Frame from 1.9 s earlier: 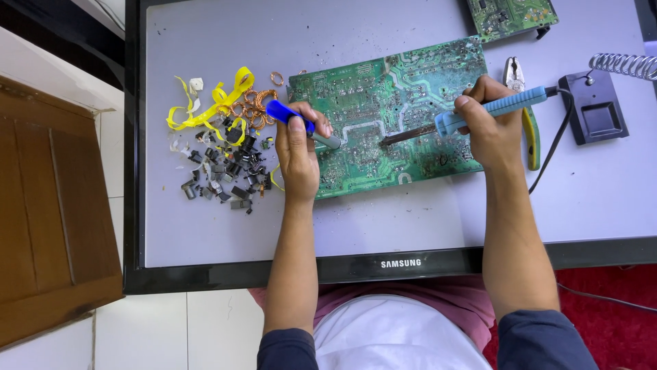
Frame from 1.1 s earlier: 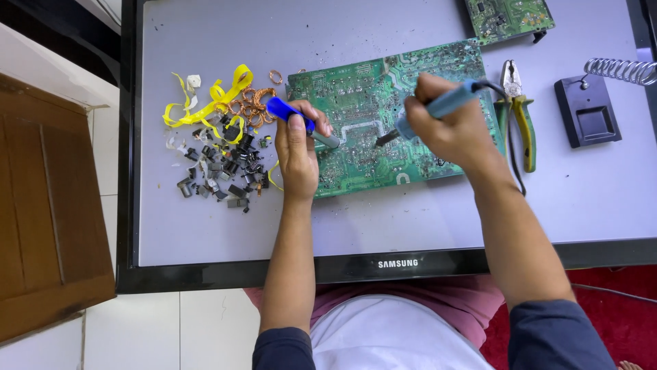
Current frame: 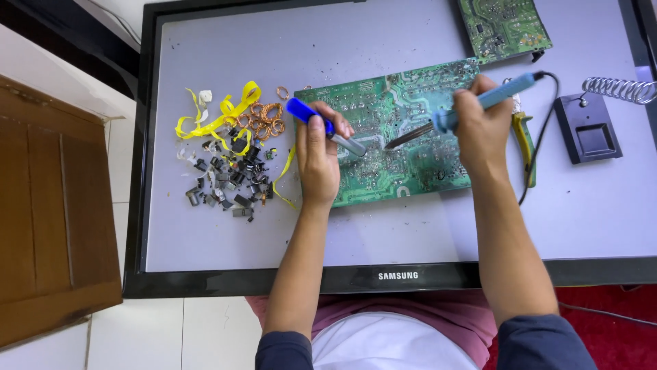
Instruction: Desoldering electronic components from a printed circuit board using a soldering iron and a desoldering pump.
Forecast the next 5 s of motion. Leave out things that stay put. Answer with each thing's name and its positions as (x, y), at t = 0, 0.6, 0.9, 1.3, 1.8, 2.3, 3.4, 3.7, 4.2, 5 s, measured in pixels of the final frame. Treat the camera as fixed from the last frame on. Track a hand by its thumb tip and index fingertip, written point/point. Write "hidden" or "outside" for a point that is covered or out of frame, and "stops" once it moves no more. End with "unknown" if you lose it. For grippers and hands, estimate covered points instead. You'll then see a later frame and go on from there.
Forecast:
light blue soldering iron: (458, 114) (472, 123) (470, 122) (459, 128) stops
blue and silver desoldering pump: (326, 128) (356, 131) (363, 130) (359, 129) (337, 138) (330, 138) stops
left hand: (313, 121)/(333, 118) (348, 126)/(367, 126) (379, 131)/(379, 127) (374, 128)/(373, 126) (320, 137)/(351, 138) (312, 125)/(345, 149) (321, 132)/(342, 133) (316, 133)/(340, 133) (320, 133)/(341, 134) (321, 135)/(342, 136)
right hand: (456, 92)/(464, 108) (476, 100)/(483, 122) (474, 101)/(480, 120) (456, 107)/(465, 127) (454, 109)/(463, 128) (451, 111)/(459, 129) (458, 104)/(465, 124) stops

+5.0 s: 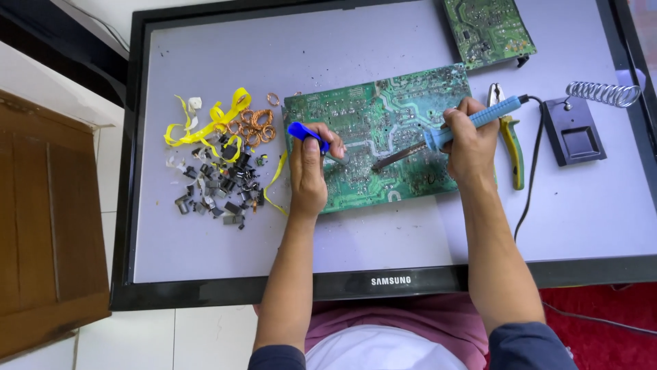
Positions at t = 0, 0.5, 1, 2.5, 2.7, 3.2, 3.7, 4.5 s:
light blue soldering iron: (448, 135) (445, 142) (461, 146) (449, 145) (462, 136) (453, 136) (467, 130) (468, 108)
right hand: (449, 110)/(456, 130) (436, 126)/(452, 145) (452, 141)/(465, 145) (447, 137)/(458, 143) (460, 115)/(469, 128) (452, 116)/(464, 131) (467, 99)/(475, 118) (480, 91)/(494, 89)

